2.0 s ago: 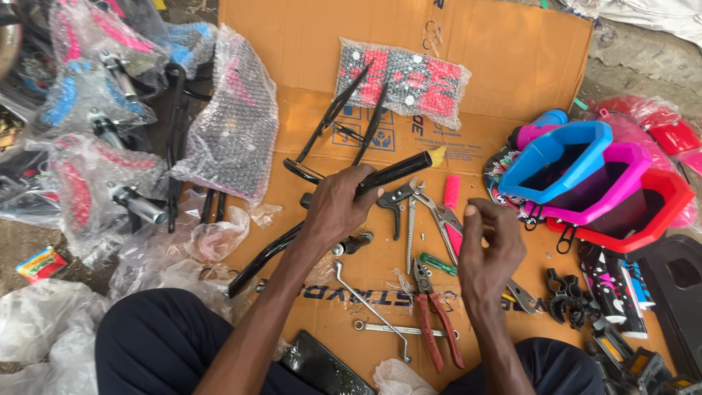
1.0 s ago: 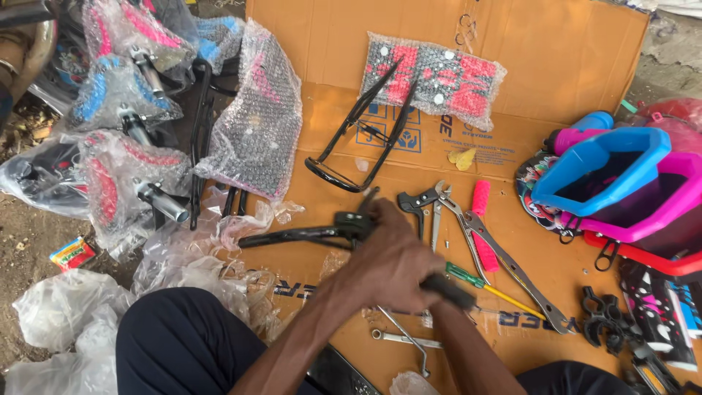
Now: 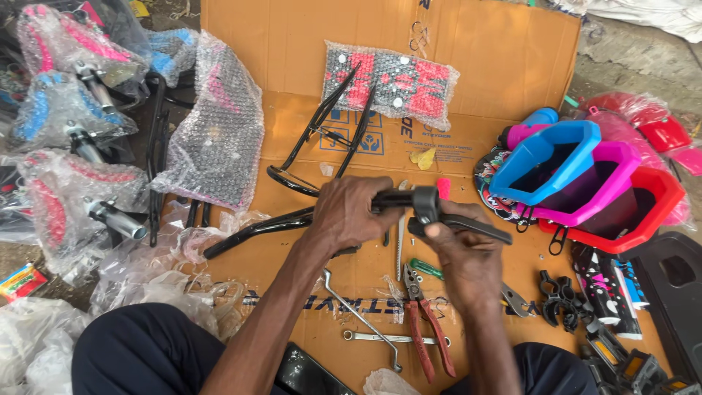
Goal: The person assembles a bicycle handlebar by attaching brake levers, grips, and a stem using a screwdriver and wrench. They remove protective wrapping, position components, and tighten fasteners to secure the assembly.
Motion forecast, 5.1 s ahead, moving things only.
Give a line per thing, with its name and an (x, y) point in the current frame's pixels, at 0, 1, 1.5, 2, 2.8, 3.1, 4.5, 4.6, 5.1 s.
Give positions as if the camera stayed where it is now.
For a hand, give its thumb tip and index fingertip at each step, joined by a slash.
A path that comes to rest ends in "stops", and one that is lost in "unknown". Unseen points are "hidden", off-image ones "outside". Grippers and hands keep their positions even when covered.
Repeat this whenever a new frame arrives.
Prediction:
black bicycle handlebar: (313, 216) (324, 215) (306, 215) (301, 215) (303, 214) (314, 215) (308, 223) (309, 224) (300, 229)
black brake lever: (439, 216) (431, 168) (395, 169) (382, 167) (371, 165) (387, 163) (346, 178) (344, 179) (342, 191)
pink handlebar grip: (443, 189) (443, 189) (443, 189) (443, 189) (443, 189) (443, 189) (459, 226) (456, 229) (434, 232)
flat steel wrench: (509, 294) (467, 252) (496, 206) (453, 220) (402, 219) (413, 261) (418, 280) stops
left hand: (398, 211)/(381, 205) (413, 188)/(392, 171) (371, 196)/(337, 166) (363, 201)/(318, 162) (364, 200)/(320, 157) (383, 209)/(350, 152) (385, 227)/(361, 158) (386, 225)/(361, 159) (363, 233)/(348, 185)
right hand: (427, 226)/(439, 206) (470, 270)/(485, 260) (477, 238)/(482, 234) (416, 235)/(418, 235) (400, 231)/(404, 237) (425, 254)/(431, 262) (445, 235)/(443, 228) (443, 223)/(443, 238) (425, 251)/(422, 215)

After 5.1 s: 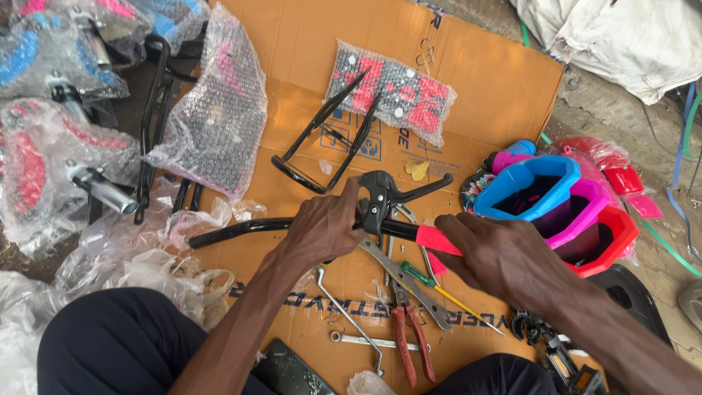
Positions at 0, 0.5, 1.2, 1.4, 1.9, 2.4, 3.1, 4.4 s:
black bicycle handlebar: (302, 224) (306, 229) (299, 215) (297, 213) (295, 216) (289, 214) (293, 206) (342, 194)
black brake lever: (386, 194) (391, 201) (373, 174) (371, 169) (369, 167) (366, 166) (371, 156) (301, 147)
pink handlebar grip: (448, 241) (414, 239) (403, 207) (405, 205) (403, 196) (398, 197) (400, 186) (317, 128)
flat steel wrench: (408, 284) (408, 284) (390, 267) (405, 268) (404, 223) (442, 204) (415, 255) (415, 266)
left hand: (365, 235)/(356, 185) (358, 239)/(362, 174) (358, 210)/(348, 151) (363, 207)/(349, 147) (362, 206)/(345, 147) (357, 203)/(340, 141) (338, 210)/(323, 184) (433, 213)/(409, 201)
right hand: (439, 259)/(438, 224) (393, 253)/(405, 245) (383, 281)/(394, 261) (391, 265)/(404, 254) (385, 228)/(398, 230) (442, 227)/(443, 215) (410, 277)/(426, 277) (381, 209)/(386, 199)

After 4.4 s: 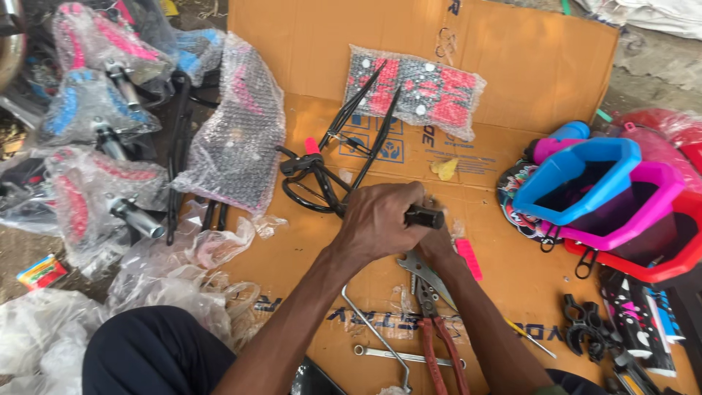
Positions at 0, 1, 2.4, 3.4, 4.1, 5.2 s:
flat steel wrench: (428, 276) (428, 276) (428, 276) (428, 276) (440, 288) (467, 199)
left hand: (441, 223)/(416, 211) (426, 205)/(413, 198) (421, 198)/(414, 196) (426, 201)/(411, 195) (415, 197)/(400, 194) (406, 198)/(391, 160)
right hand: (404, 217)/(408, 206) (474, 131)/(440, 143) (450, 137)/(434, 147) (467, 159)/(437, 159) (449, 312)/(460, 302) (474, 219)/(477, 228)

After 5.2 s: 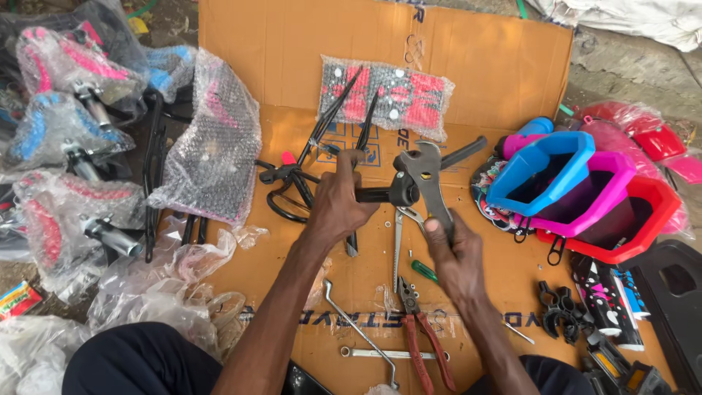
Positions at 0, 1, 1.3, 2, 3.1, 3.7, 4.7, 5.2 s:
black bicycle handlebar: (318, 206) (311, 202) (308, 203) (309, 206) (301, 208) (301, 204) (312, 206) (313, 207)
black brake lever: (411, 172) (407, 174) (401, 175) (398, 183) (372, 188) (367, 185) (384, 181) (386, 183)
pink handlebar grip: (288, 159) (284, 160) (283, 157) (284, 159) (276, 160) (273, 160) (284, 158) (281, 159)
pink handlebar grip: (438, 256) (438, 256) (438, 256) (438, 256) (438, 256) (438, 256) (456, 271) (428, 206)
flat steel wrench: (433, 197) (405, 200) (495, 187) (531, 237) (380, 208) (402, 218) (416, 287) (416, 287)
left hand: (380, 200)/(363, 164) (360, 198)/(343, 146) (359, 197)/(342, 146) (359, 204)/(340, 149) (364, 196)/(331, 144) (363, 201)/(342, 152) (382, 197)/(378, 174) (387, 202)/(378, 177)
right hand: (443, 216)/(448, 224) (408, 212)/(409, 224) (476, 217)/(474, 217) (441, 217)/(437, 218) (378, 220)/(382, 224) (401, 236)/(403, 250) (446, 276)/(449, 261) (420, 220)/(429, 189)

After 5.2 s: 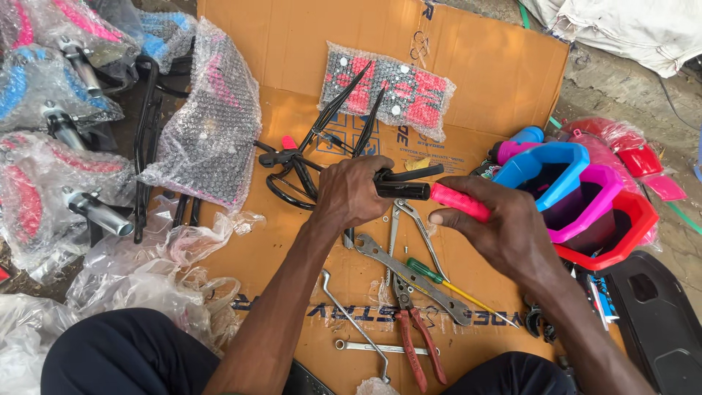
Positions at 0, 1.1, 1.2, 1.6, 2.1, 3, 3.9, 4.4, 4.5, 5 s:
black bicycle handlebar: (318, 195) (317, 201) (320, 200) (321, 198) (315, 199) (322, 165) (376, 250) (381, 236) (382, 214) (361, 205)
black brake lever: (278, 157) (273, 159) (276, 157) (281, 156) (273, 157) (336, 150) (415, 197) (452, 219) (459, 223) (458, 209)
black brake lever: (395, 176) (388, 180) (389, 179) (387, 181) (378, 183) (347, 59) (396, 162) (395, 152) (357, 117) (293, 147)
pink handlebar grip: (288, 143) (282, 145) (286, 144) (290, 143) (283, 145) (368, 155) (481, 310) (489, 279) (491, 274) (477, 252)
pink handlebar grip: (461, 203) (421, 197) (436, 184) (439, 194) (378, 188) (285, 19) (369, 116) (347, 115) (307, 124) (256, 179)
left hand: (396, 195)/(387, 169) (397, 191)/(383, 177) (396, 192)/(385, 172) (388, 188)/(386, 172) (384, 187)/(376, 176) (365, 104)/(343, 82) (402, 201)/(399, 176) (411, 178)/(392, 154) (391, 151)/(371, 139) (308, 145)/(303, 151)
right hand: (436, 216)/(445, 185) (409, 181)/(422, 198) (411, 200)/(420, 188) (435, 210)/(441, 183) (388, 155)/(403, 162) (463, 204)/(488, 178) (398, 290)/(381, 269) (391, 262)/(404, 242) (378, 240)/(401, 197) (386, 233)/(392, 215)

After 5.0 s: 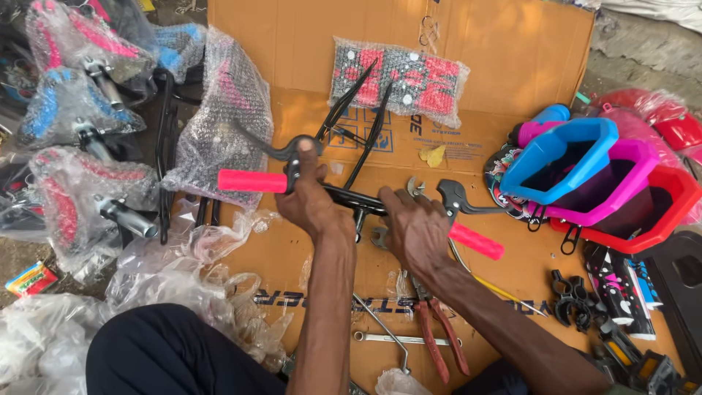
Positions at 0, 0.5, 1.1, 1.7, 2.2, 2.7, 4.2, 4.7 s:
black bicycle handlebar: (360, 202) (348, 197) stops
black brake lever: (455, 200) (433, 171) (429, 171) (436, 164) (429, 162) (421, 164) stops
black brake lever: (291, 151) (268, 162) (257, 173) (275, 154) (268, 158) (267, 163) stops
pink handlebar grip: (476, 241) (463, 204) (460, 210) (466, 197) (454, 190) hidden (446, 190) (447, 192)
pink handlebar grip: (252, 181) (237, 200) (226, 199) (238, 184) (232, 189) (231, 196) stops
left hand: (304, 148)/(301, 154) (287, 159)/(282, 166) (265, 160)/(273, 168) (261, 153)/(284, 152) (248, 160)/(276, 156) (258, 162)/(278, 158) (267, 161)/(276, 165) (269, 161)/(276, 164)
right hand: (389, 228)/(393, 210) (388, 207)/(378, 192) (375, 210)/(360, 191) (376, 204)/(373, 177) (432, 195)/(461, 151) (418, 196)/(429, 144) (428, 192)/(451, 154) (425, 195)/(452, 155)

